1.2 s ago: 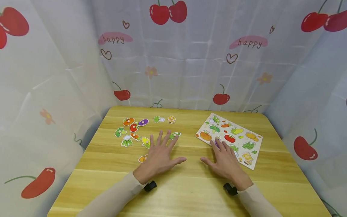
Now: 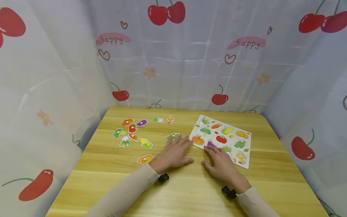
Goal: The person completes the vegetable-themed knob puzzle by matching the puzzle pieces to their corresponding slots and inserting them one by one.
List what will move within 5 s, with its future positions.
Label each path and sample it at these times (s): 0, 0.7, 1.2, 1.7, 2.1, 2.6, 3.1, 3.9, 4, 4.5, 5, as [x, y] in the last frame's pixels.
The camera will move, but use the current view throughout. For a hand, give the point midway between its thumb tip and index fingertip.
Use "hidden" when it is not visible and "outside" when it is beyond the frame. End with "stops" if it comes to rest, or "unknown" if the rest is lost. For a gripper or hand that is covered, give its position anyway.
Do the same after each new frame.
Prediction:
wooden vegetable puzzle board: [221, 140] [214, 138] [206, 138] [199, 139] stops
left hand: [195, 150] [191, 154] [186, 157] [179, 159] [176, 158] [173, 156] [161, 147] [131, 140] [130, 140] [129, 142] [130, 144]
right hand: [205, 155] [222, 150] [225, 150] [219, 149] stops

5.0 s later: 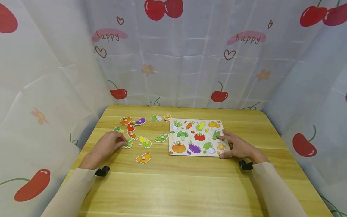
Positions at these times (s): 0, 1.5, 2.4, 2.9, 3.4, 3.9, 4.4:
white radish puzzle piece: [127, 143] [134, 138] [163, 129] [175, 127] stops
left hand: [128, 143] [135, 138] [164, 129] [174, 126] [177, 127] stops

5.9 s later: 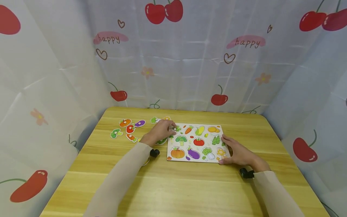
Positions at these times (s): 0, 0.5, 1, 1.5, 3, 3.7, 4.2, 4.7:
orange carrot puzzle piece: [132, 137] [132, 137] hidden hidden [133, 138] [133, 133] [137, 130] [142, 128]
left hand: [178, 130] [172, 128] [161, 128] [147, 130] [134, 137] [135, 135] [139, 132] [145, 130]

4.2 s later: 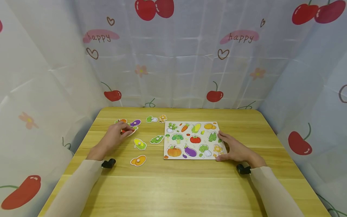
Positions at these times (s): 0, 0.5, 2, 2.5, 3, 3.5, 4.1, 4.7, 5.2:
orange carrot puzzle piece: [132, 130] [138, 128] [170, 121] [178, 122] [184, 126] stops
left hand: [134, 132] [141, 130] [174, 124] [183, 123] [186, 126] [188, 127] stops

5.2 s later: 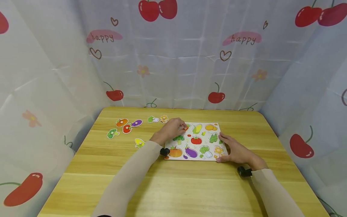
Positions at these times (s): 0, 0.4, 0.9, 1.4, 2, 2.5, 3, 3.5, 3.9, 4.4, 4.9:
left hand: [188, 130] [187, 129] [180, 127] [169, 129] [155, 136] [144, 143] [142, 144] [142, 144] [142, 144] [142, 143] [145, 139]

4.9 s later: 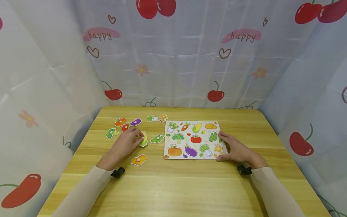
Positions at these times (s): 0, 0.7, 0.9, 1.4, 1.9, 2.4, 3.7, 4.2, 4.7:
yellow corn puzzle piece: [143, 139] [153, 134] [157, 133] [169, 130] [179, 129] [186, 128] [197, 128] stops
left hand: [145, 139] [155, 134] [159, 133] [171, 131] [181, 129] [188, 128] [198, 128] stops

